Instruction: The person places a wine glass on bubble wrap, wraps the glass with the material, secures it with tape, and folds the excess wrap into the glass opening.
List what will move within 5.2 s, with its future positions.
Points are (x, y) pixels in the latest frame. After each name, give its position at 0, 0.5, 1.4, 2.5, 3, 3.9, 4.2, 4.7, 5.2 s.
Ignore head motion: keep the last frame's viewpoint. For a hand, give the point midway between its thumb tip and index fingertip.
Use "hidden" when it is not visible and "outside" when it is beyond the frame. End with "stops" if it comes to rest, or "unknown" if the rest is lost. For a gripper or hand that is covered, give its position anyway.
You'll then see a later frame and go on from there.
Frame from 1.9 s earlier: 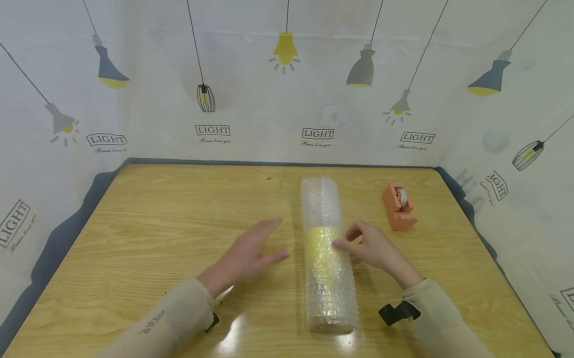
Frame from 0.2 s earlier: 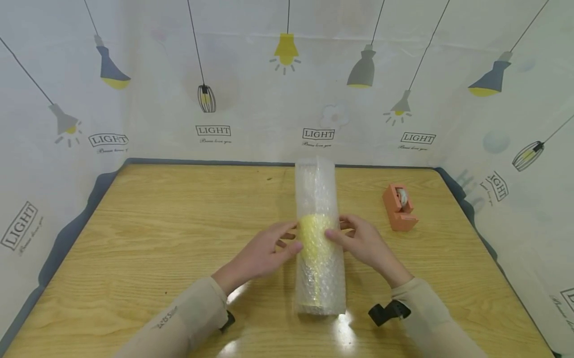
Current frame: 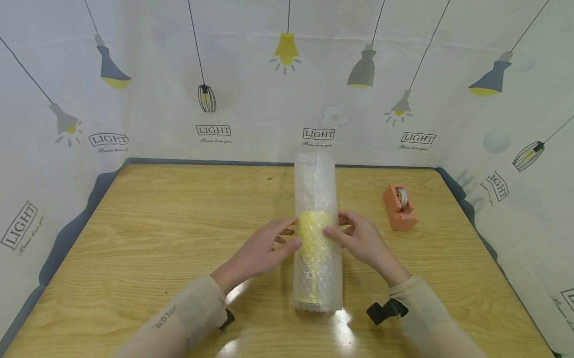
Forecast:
yellow glass in bubble wrap: (317, 236) (312, 227) (308, 213) (306, 206) (305, 207) (303, 208) stops
left hand: (300, 226) (296, 220) (290, 211) (288, 206) (295, 204) (295, 207) stops
right hand: (327, 219) (323, 213) (321, 204) (317, 204) (313, 207) (312, 206) (315, 201) (314, 197) (312, 196)

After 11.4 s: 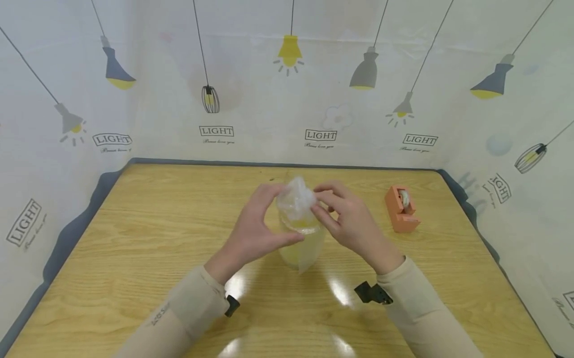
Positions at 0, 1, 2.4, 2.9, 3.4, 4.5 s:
left hand: (298, 210) (305, 222) (303, 229) (298, 238) (302, 233) (299, 229)
right hand: (310, 203) (311, 209) (311, 210) (310, 220) (313, 220) (311, 215)

